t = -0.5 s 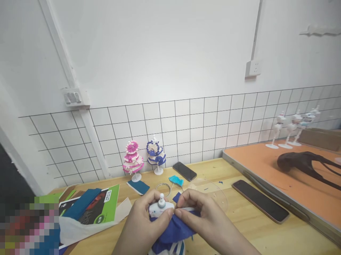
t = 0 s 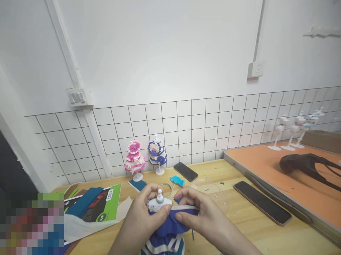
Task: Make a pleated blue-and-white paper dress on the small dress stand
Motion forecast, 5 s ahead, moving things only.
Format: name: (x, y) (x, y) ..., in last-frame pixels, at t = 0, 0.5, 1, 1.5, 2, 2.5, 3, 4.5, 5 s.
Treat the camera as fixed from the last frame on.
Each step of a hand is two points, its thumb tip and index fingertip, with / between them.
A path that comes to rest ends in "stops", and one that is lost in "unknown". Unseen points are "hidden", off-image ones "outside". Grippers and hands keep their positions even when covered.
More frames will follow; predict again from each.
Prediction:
small white dress stand with blue-and-white pleated paper dress: (165, 226) (168, 232) (167, 233) (168, 237) (173, 242) (172, 241) (173, 228) (170, 220) (172, 220)
left hand: (170, 203)/(164, 197) (168, 213)/(164, 210) (169, 227)/(164, 219) (171, 240)/(168, 221) (176, 251)/(169, 182) (170, 235)/(163, 192) (169, 203)/(166, 210) (169, 197)/(163, 197) (171, 199)/(163, 199)
right hand: (175, 218)/(176, 202) (175, 218)/(176, 219) (176, 221)/(176, 226) (176, 228)/(176, 232) (180, 237)/(179, 241) (179, 239)/(178, 241) (178, 211)/(178, 215) (178, 199)/(177, 207) (179, 199)/(180, 205)

